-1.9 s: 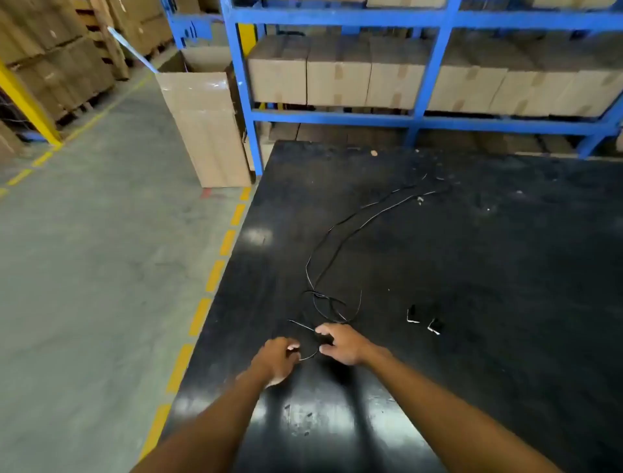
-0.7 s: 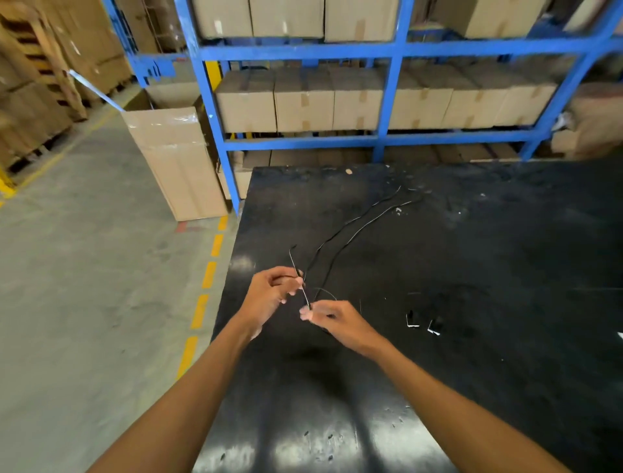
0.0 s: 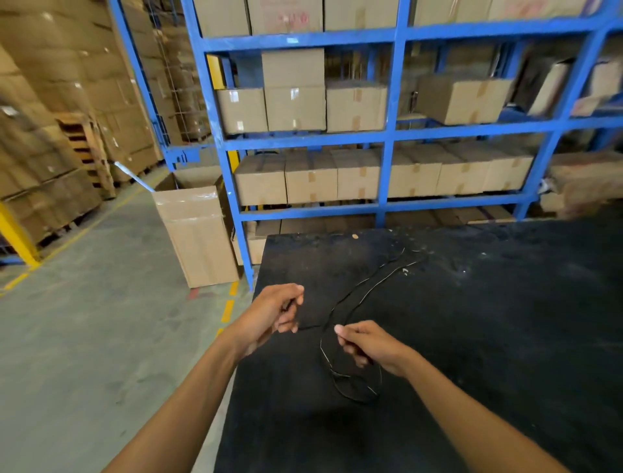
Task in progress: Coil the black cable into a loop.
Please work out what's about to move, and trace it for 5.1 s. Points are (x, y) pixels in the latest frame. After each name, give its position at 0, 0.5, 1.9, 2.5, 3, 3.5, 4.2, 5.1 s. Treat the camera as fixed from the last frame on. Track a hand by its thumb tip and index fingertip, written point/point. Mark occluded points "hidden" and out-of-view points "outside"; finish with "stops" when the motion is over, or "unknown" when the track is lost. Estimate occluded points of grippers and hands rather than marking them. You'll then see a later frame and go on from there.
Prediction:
black cable: (328, 327) (341, 330) (336, 304) (308, 338) (335, 305) (327, 302) (328, 283) (300, 304)
left hand: (304, 286)/(301, 304) (290, 271)/(305, 277) (243, 247)/(260, 256) (234, 209)/(242, 214) (260, 234)/(268, 257) (217, 235)/(233, 233) (205, 188)/(211, 187) (205, 170)/(217, 161)
right hand: (334, 326)/(342, 345) (310, 268)/(298, 285) (274, 206)/(271, 226) (264, 267)/(266, 288) (307, 238)/(312, 254) (261, 221)/(261, 235) (298, 230)/(303, 243) (257, 257)/(252, 273)

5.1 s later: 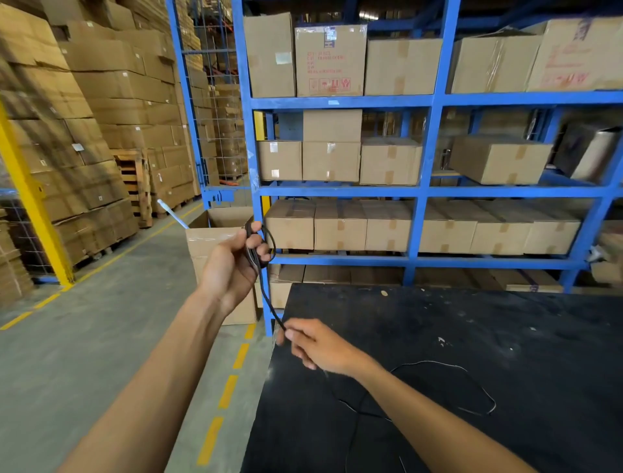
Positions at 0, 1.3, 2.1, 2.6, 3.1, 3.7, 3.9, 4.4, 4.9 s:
black cable: (336, 395) (377, 344) (306, 313) (348, 335) (326, 350) (276, 308) (278, 306) (286, 284) (261, 270)
left hand: (248, 234)/(262, 227) (298, 266)/(317, 281) (275, 236)/(285, 237) (276, 261)/(293, 269) (270, 278)/(278, 280) (264, 257)/(270, 251) (254, 260)/(265, 262) (280, 273)/(292, 299) (253, 234)/(273, 231)
right hand: (289, 328)/(283, 346) (350, 288)/(347, 307) (318, 322)/(321, 343) (293, 269)/(289, 294) (323, 275)/(318, 299) (287, 342)/(289, 366) (315, 329)/(328, 354) (296, 253)/(288, 271) (269, 314)/(268, 336)

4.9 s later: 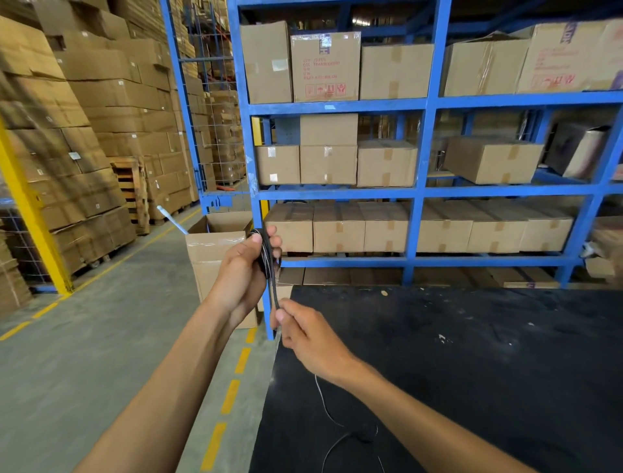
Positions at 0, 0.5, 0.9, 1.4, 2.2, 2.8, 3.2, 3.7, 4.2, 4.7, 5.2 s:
black cable: (269, 268) (284, 293) (269, 269) (270, 264) (272, 250) (295, 277) (280, 237) (302, 260) (294, 230) (310, 239) (331, 295)
left hand: (260, 234)/(280, 231) (275, 273)/(279, 285) (267, 260)/(286, 268) (251, 239)/(260, 240) (267, 229)/(285, 229) (294, 249)/(299, 281) (268, 209)/(301, 215) (295, 225)/(300, 258) (283, 215)/(308, 230) (292, 206)/(309, 218) (331, 257)/(330, 293)
right hand: (278, 310)/(277, 331) (324, 255)/(326, 274) (279, 277)/(275, 296) (291, 329)/(299, 353) (284, 297)/(285, 318) (334, 221)/(331, 244) (288, 280)/(290, 303) (353, 249)/(355, 271) (302, 255)/(291, 252) (310, 317)/(310, 346) (375, 238)/(372, 266)

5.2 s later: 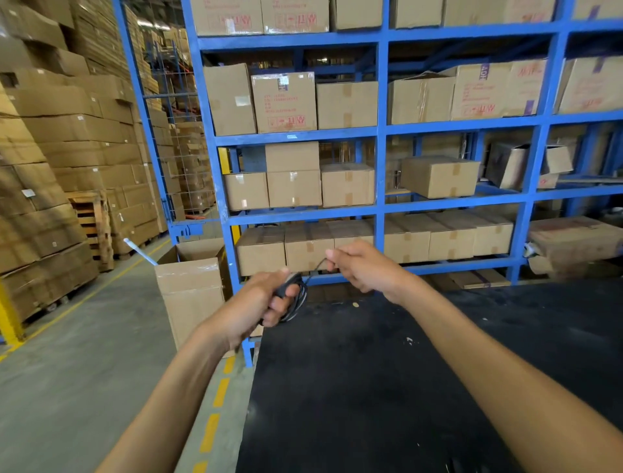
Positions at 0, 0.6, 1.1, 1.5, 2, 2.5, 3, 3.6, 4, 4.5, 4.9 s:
black cable: (293, 296) (290, 276) (296, 276) (332, 306) (342, 288) (351, 283) (384, 288) (443, 283) (458, 276) (444, 273) (434, 270)
left hand: (290, 265)/(290, 294) (281, 257)/(314, 262) (295, 255)/(305, 272) (338, 281)/(333, 306) (337, 251)/(342, 287) (333, 232)/(337, 253) (363, 228)/(371, 240) (422, 226)/(431, 242) (441, 249)/(450, 266) (444, 258)/(434, 233) (432, 258)/(427, 249)
right hand: (327, 247)/(326, 270) (302, 275)/(297, 303) (308, 305)/(313, 334) (338, 306)/(318, 269) (350, 278)/(353, 261) (356, 278)/(360, 245) (382, 276)/(382, 238) (440, 268)/(436, 253) (466, 260)/(462, 246) (454, 260)/(448, 250) (443, 257)/(437, 248)

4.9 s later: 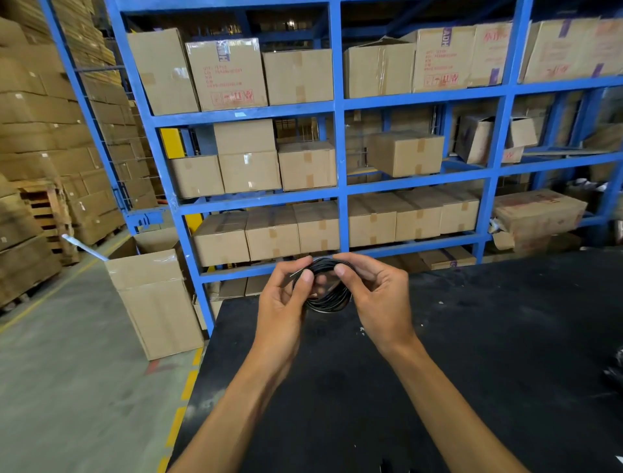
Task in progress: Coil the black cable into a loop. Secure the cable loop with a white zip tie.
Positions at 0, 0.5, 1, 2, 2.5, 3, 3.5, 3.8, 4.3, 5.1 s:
black cable: (325, 285) (317, 288) (319, 314) (349, 393) (347, 403) (346, 419) (341, 428) (333, 420) (331, 382) (319, 331)
small black tie with white end: (386, 467) (386, 467) (386, 467) (386, 467) outside outside outside (360, 450) (353, 356) (334, 293)
left hand: (315, 275)/(316, 260) (297, 273)/(306, 263) (300, 293)/(308, 291) (335, 375)/(338, 375) (336, 387)/(336, 385) (338, 402)/(339, 401) (333, 411)/(334, 408) (323, 405)/(325, 404) (316, 365)/(321, 365) (300, 308)/(307, 314)
right hand: (339, 267)/(335, 256) (334, 268)/(329, 257) (334, 297)/(333, 286) (391, 435)/(383, 430) (398, 466)/(382, 466) outside outside (363, 456)/(351, 443) (340, 361)/(348, 343) (322, 302)/(329, 284)

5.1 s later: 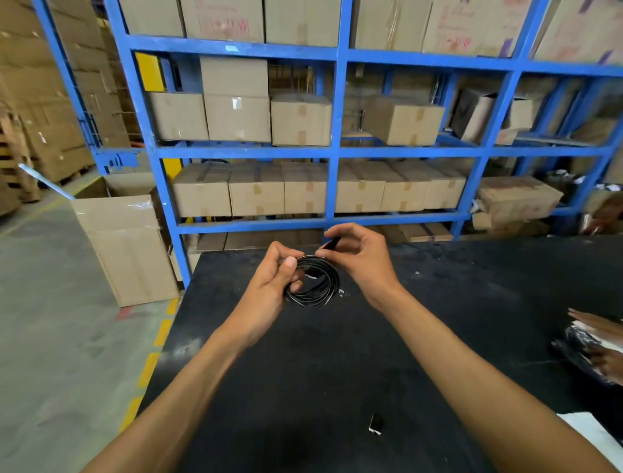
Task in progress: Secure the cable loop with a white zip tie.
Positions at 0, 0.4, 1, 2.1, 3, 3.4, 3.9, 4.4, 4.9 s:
black cable: (312, 282) (313, 288) (321, 286) (304, 280) (309, 276) (309, 281) (311, 273) stops
small black tie with white end: (329, 247) (324, 252) (338, 241) (340, 238) (319, 240) (320, 245) (322, 234) (321, 230) (311, 252)
left hand: (295, 257)/(301, 264) (298, 259)/(307, 266) (304, 254)/(315, 261) (292, 247)/(302, 256) (296, 242)/(306, 250) (298, 246)/(307, 256) (301, 243)/(310, 249) (299, 238)/(308, 244) (296, 237)/(305, 246)
right hand: (316, 255)/(325, 236) (319, 248)/(325, 226) (331, 247)/(324, 233) (336, 234)/(335, 221) (312, 240)/(311, 227) (315, 241)/(312, 227) (311, 240)/(311, 224) (311, 236)/(313, 221) (309, 250)/(306, 238)

